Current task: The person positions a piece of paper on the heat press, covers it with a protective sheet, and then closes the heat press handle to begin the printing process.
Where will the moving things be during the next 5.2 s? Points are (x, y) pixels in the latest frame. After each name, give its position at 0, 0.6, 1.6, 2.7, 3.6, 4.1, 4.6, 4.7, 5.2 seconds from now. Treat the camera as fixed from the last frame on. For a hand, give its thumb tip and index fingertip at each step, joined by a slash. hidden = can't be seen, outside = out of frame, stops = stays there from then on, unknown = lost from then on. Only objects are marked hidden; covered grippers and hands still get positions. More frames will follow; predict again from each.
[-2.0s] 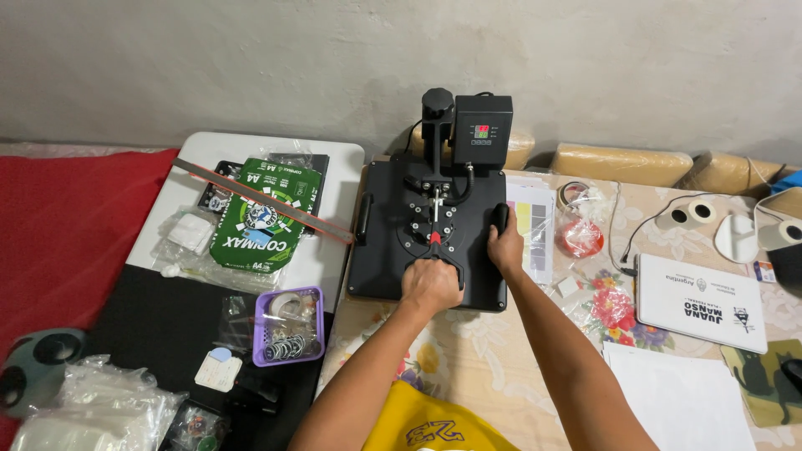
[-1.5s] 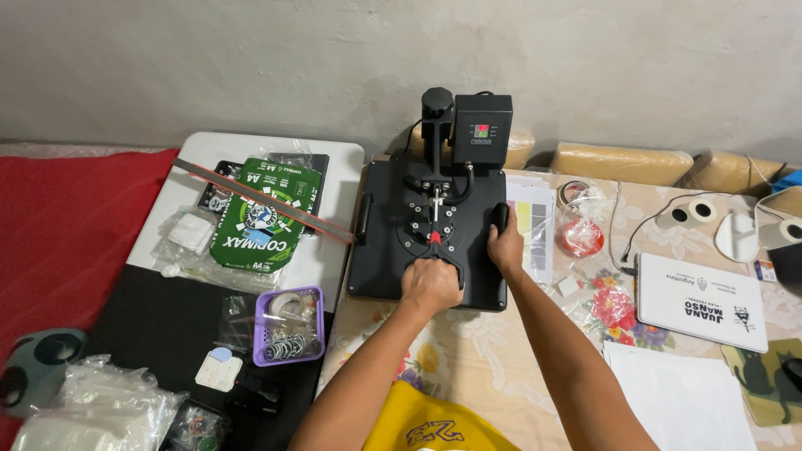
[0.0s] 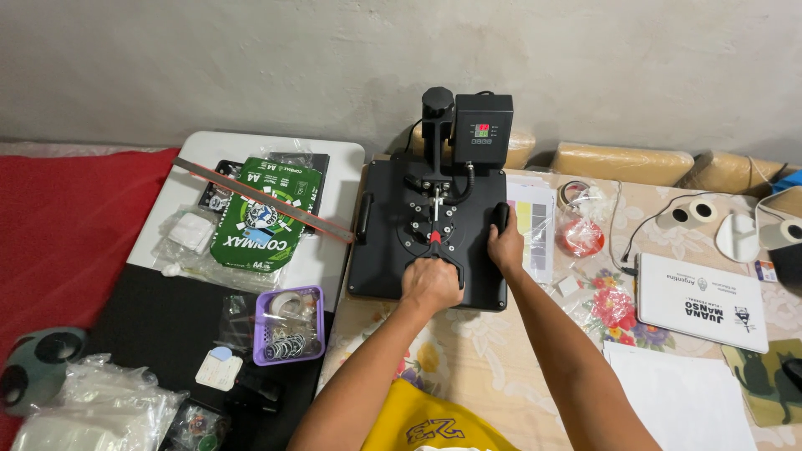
heat press lever handle with red grip: (432, 274) (433, 275) (428, 277) (436, 282) (450, 228) (450, 96) (448, 91) (447, 93) (443, 102)
left hand: (449, 277)/(443, 289) (449, 278)/(443, 289) (455, 285)/(441, 287) (459, 279)/(448, 290) (490, 209)/(468, 224) (477, 85)/(462, 96) (474, 81)/(457, 98) (478, 78)/(456, 102) (381, 186)/(366, 188)

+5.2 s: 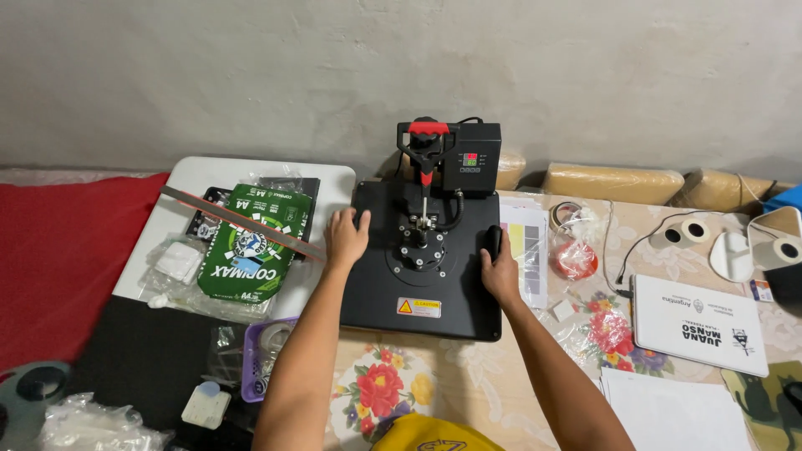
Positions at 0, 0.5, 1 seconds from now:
heat press lever handle with red grip: (429, 128) (429, 128) (457, 121)
black heat press upper platen: (420, 256) (426, 257) (470, 257)
left hand: (368, 212)/(354, 213) (356, 236)/(350, 234) (414, 263)/(404, 273)
right hand: (484, 249)/(505, 227) (517, 290)/(532, 282) (516, 368)/(514, 364)

